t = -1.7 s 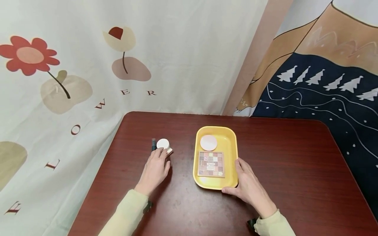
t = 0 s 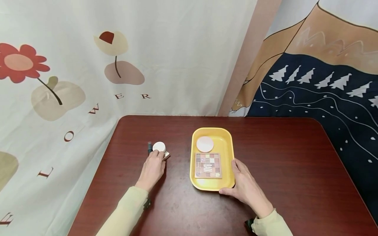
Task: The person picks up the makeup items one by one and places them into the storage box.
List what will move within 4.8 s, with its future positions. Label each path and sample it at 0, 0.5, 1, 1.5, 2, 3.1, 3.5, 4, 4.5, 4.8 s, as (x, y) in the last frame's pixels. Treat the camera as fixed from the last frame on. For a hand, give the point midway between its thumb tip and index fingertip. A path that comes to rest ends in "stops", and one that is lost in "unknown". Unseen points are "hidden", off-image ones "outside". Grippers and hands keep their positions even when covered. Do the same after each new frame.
gold lipstick tube: (165, 157) (166, 157) (170, 157) (179, 157) (187, 159) (206, 169) (209, 174) (211, 176) (211, 179) (211, 181)
left hand: (158, 159) (157, 159) (163, 160) (172, 158) (181, 161) (198, 169) (201, 175) (203, 177) (203, 180) (202, 182)

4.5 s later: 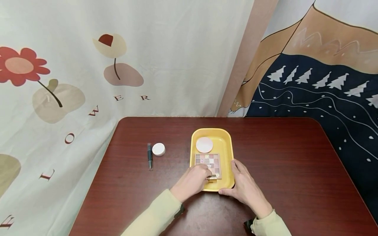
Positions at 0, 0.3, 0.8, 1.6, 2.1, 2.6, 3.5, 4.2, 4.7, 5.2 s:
left hand: (203, 180) (202, 182) (202, 183) (204, 179) (199, 170) (187, 163) (170, 159) (157, 156) (152, 157) (149, 158)

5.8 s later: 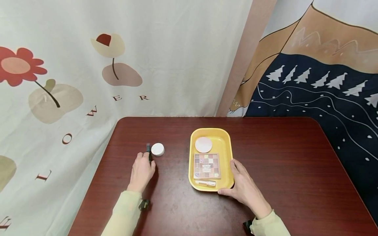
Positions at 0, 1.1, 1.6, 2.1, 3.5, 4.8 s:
black makeup stick: (149, 153) (149, 153) (150, 153) (153, 150) (168, 152) (184, 157)
left hand: (145, 159) (142, 163) (141, 162) (145, 160) (160, 162) (176, 166)

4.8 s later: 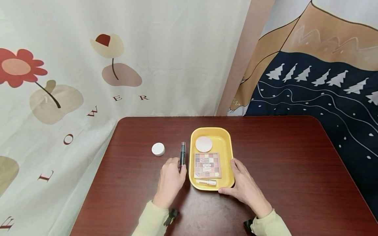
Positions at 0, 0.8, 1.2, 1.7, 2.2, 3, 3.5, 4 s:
black makeup stick: (182, 156) (191, 159) (197, 160) (205, 161) (214, 164) (221, 167) stops
left hand: (177, 166) (186, 168) (192, 170) (199, 172) (208, 174) (215, 176) stops

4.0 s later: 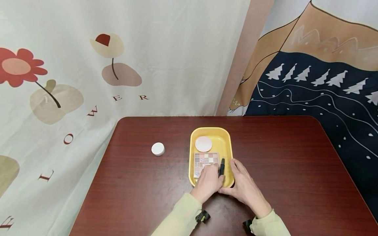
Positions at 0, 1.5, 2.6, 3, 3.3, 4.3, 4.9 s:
left hand: (217, 176) (215, 181) (210, 175) (203, 169) (198, 165) (178, 153) (171, 150)

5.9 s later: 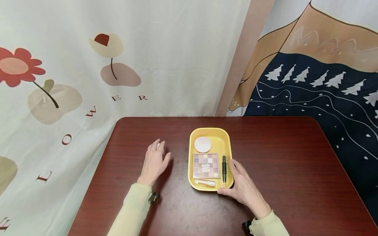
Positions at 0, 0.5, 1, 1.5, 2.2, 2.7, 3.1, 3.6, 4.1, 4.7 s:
small round white jar: (158, 147) (158, 147) (159, 149) (159, 148) (159, 148) (161, 148) (164, 147) (168, 145) (172, 145) (177, 145)
left hand: (161, 148) (159, 148) (158, 148) (156, 148) (156, 148) (158, 147) (160, 146) (165, 144) (169, 144) (174, 143)

